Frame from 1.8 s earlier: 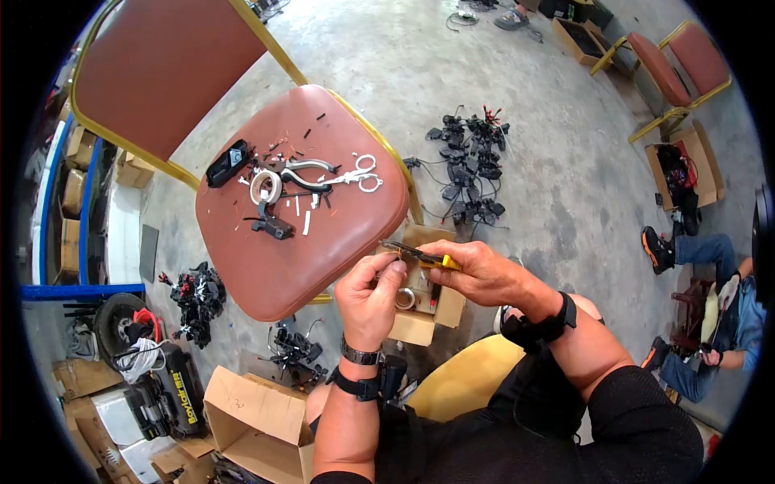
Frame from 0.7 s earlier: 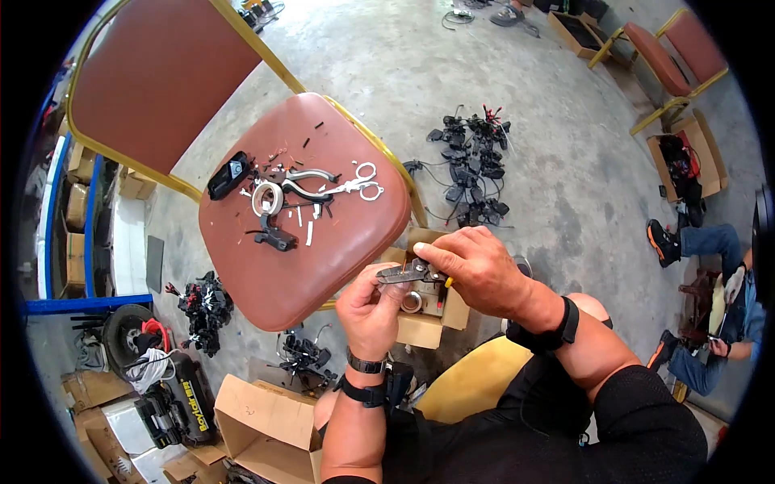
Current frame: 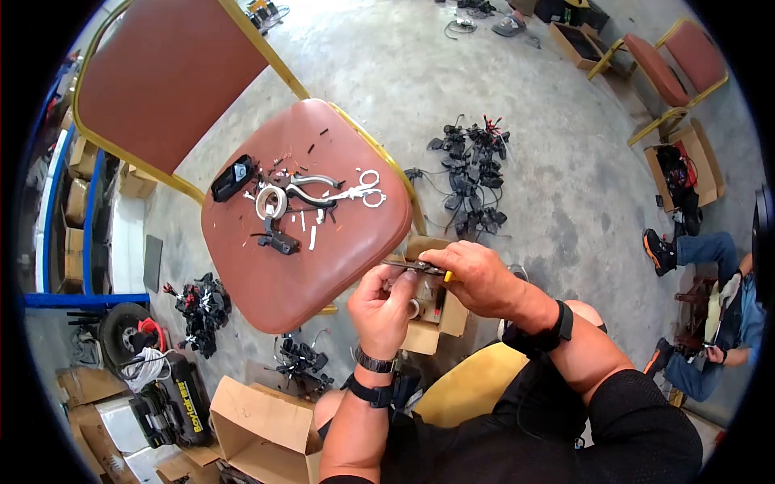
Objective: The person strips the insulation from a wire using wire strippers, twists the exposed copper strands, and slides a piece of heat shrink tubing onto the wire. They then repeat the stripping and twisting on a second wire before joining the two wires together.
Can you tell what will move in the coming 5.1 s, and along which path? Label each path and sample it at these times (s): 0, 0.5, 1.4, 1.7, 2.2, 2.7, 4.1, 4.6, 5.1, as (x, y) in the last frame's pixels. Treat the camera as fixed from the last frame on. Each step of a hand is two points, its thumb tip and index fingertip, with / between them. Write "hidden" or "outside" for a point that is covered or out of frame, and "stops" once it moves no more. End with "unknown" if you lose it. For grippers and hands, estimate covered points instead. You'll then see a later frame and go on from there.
yellow-handled wire strippers: (440, 272) (441, 270) (430, 257) (431, 252) (430, 246) (446, 235) (433, 266) (436, 266) (437, 273)
short black wire: (398, 276) (398, 271) hidden hidden hidden (402, 250) (404, 277) (407, 273) (395, 265)
left hand: (408, 273)/(407, 272) (408, 271)/(402, 268) (406, 260)/(403, 252) (406, 257)/(402, 247) (402, 253)/(399, 244) (409, 252)/(406, 245) (396, 281)/(398, 270) (394, 274)/(393, 265) (393, 271)/(393, 263)
right hand: (445, 279)/(426, 257) (431, 285)/(422, 265) (442, 255)/(422, 230) (441, 250)/(421, 225) (442, 245)/(420, 221) (442, 246)/(427, 219) (426, 284)/(419, 274) (431, 283)/(420, 268) (437, 292)/(425, 269)

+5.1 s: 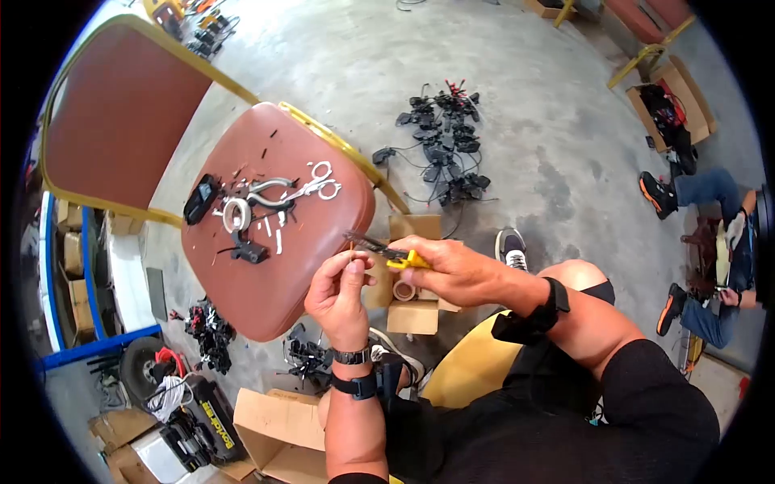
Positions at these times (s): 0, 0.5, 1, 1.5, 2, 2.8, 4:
yellow-handled wire strippers: (402, 257) (399, 265) (397, 269) (391, 272) (390, 276) (393, 270) (389, 231)
short black wire: (355, 255) (359, 272) (359, 275) hidden hidden hidden (353, 250)
left hand: (353, 262)/(353, 254) (358, 277)/(356, 268) (361, 277)/(359, 270) (372, 283)/(363, 270) (374, 288)/(363, 278) (372, 281)/(365, 273) (371, 236)/(362, 249)
right hand: (404, 277)/(390, 254) (405, 283)/(385, 258) (406, 286)/(382, 260) (412, 275)/(376, 254) (408, 280)/(374, 258) (412, 277)/(380, 253) (393, 246)/(383, 230)

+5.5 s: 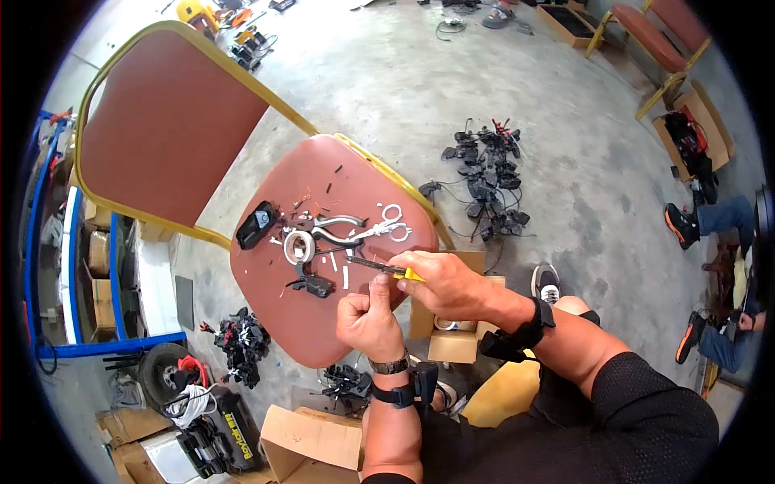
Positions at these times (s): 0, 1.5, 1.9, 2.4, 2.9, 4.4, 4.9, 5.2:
yellow-handled wire strippers: (402, 272) (375, 282) (410, 255) (468, 261) (469, 269) (405, 274) (371, 266) (373, 264)
short black wire: hidden hidden (386, 279) (442, 296) (431, 302) hidden hidden hidden
left hand: (379, 278)/(374, 302) (340, 271)/(336, 260) (373, 272)/(363, 266) (446, 288)/(442, 270) (436, 301)/(430, 283) (413, 322)/(414, 314) (398, 306)/(401, 300) (423, 302)/(424, 291)
right hand: (403, 284)/(394, 266) (384, 284)/(383, 288) (426, 277)/(416, 262) (483, 281)/(473, 272) (478, 286)/(469, 269) (416, 287)/(400, 265) (396, 261)/(376, 246) (426, 284)/(410, 268)

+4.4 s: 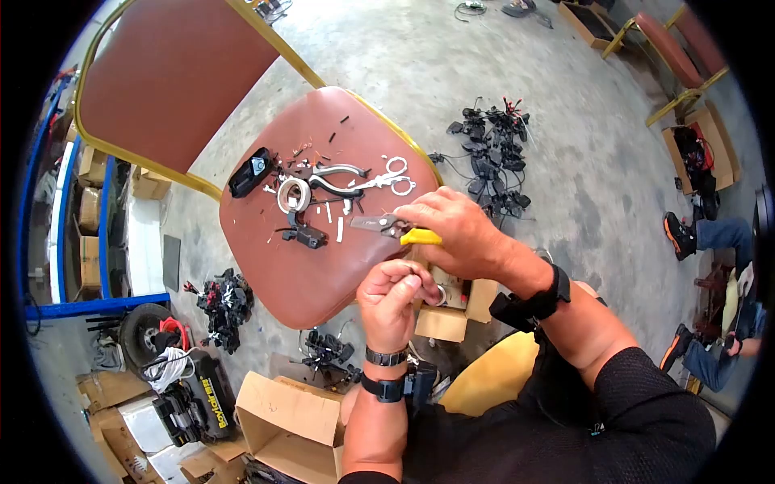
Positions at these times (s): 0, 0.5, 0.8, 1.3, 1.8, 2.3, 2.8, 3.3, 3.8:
yellow-handled wire strippers: (404, 230) (370, 218) (372, 216) (372, 216) (372, 216) (369, 212) (454, 237) (468, 246) (448, 260)
short black wire: hidden hidden hidden hidden (418, 277) (424, 284) (419, 263) (426, 260) (415, 266)
left hand: (411, 279)/(413, 271) (396, 260)/(400, 255) (423, 259)/(425, 248) (463, 269)/(462, 259) (398, 271)/(394, 262) (403, 274)/(401, 266) (409, 258)/(409, 247) (421, 267)/(418, 253) (410, 274)/(407, 263)
right hand: (417, 242)/(403, 216) (398, 212)/(379, 193) (430, 237)/(414, 218) (483, 254)/(468, 242) (430, 229)/(418, 204) (404, 222)/(395, 199) (467, 259)/(443, 251) (486, 273)/(471, 269) (473, 280)/(465, 273)

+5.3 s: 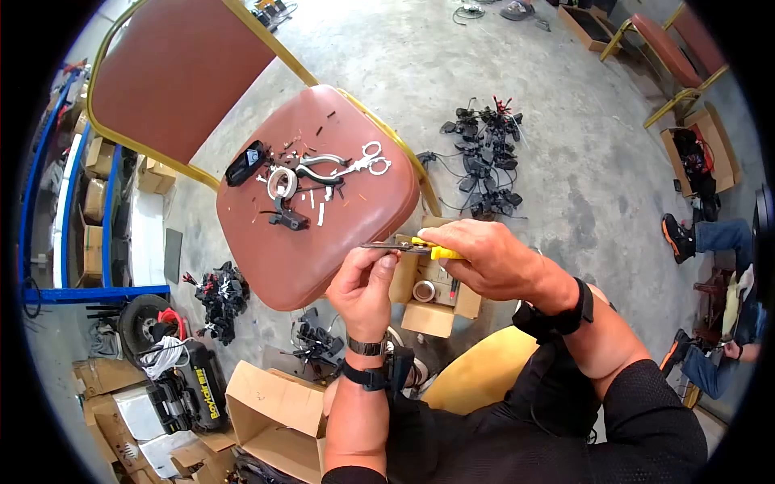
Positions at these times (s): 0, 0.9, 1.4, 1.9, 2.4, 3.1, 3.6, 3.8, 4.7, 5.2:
yellow-handled wire strippers: (427, 249) (422, 252) (422, 252) (422, 249) (423, 236) (421, 227) stops
short black wire: (391, 253) hidden hidden hidden (387, 241) (381, 239) (381, 236) (381, 237) stops
left hand: (391, 257)/(389, 250) (400, 267)/(388, 256) (396, 267)/(387, 255) (391, 258)/(386, 248) (402, 242)/(393, 238) (402, 230)/(386, 240) (390, 233)/(389, 229) (393, 233)/(388, 227) stops
right hand: (448, 262)/(427, 235) (451, 252)/(424, 226) (452, 253)/(423, 230) (449, 249)/(423, 228) (433, 258)/(417, 230) (425, 248)/(415, 228) (429, 243)/(418, 222) stops

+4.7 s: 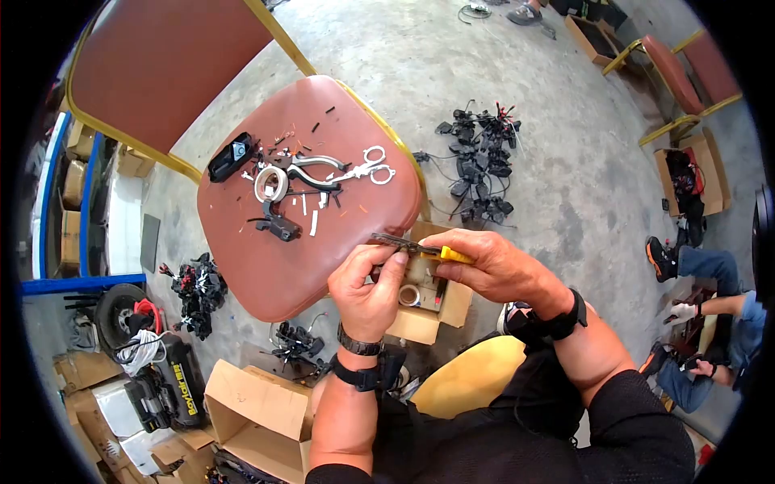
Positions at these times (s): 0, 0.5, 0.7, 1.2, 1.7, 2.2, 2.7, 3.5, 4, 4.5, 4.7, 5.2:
yellow-handled wire strippers: (435, 252) (436, 252) (436, 252) (435, 251) (428, 246) (416, 242) (408, 235) (351, 198) (362, 198) stops
short black wire: (383, 265) (384, 265) (384, 266) (390, 262) (383, 260) (372, 258) (361, 255) (337, 223) (397, 245) (458, 289) (461, 304) (437, 308)
left hand: (400, 255)/(396, 252) (404, 256)/(397, 252) (404, 256)/(397, 252) (412, 254)/(401, 257) (406, 247)/(390, 261) (392, 242)/(377, 258) (384, 237)/(367, 257) (336, 230)/(335, 223) (390, 252)/(396, 243) (452, 288)/(455, 280) (445, 291)/(450, 284) (425, 290)/(431, 282)
right hand: (441, 271)/(426, 246) (441, 272)/(424, 249) (440, 271)/(425, 247) (443, 267)/(434, 245) (434, 264)/(427, 242) (422, 257)/(414, 235) (417, 249)/(405, 225) (374, 215)/(360, 183) (417, 234)/(396, 200) (470, 270)/(448, 250) (465, 274)/(443, 259) (454, 280)/(441, 263)

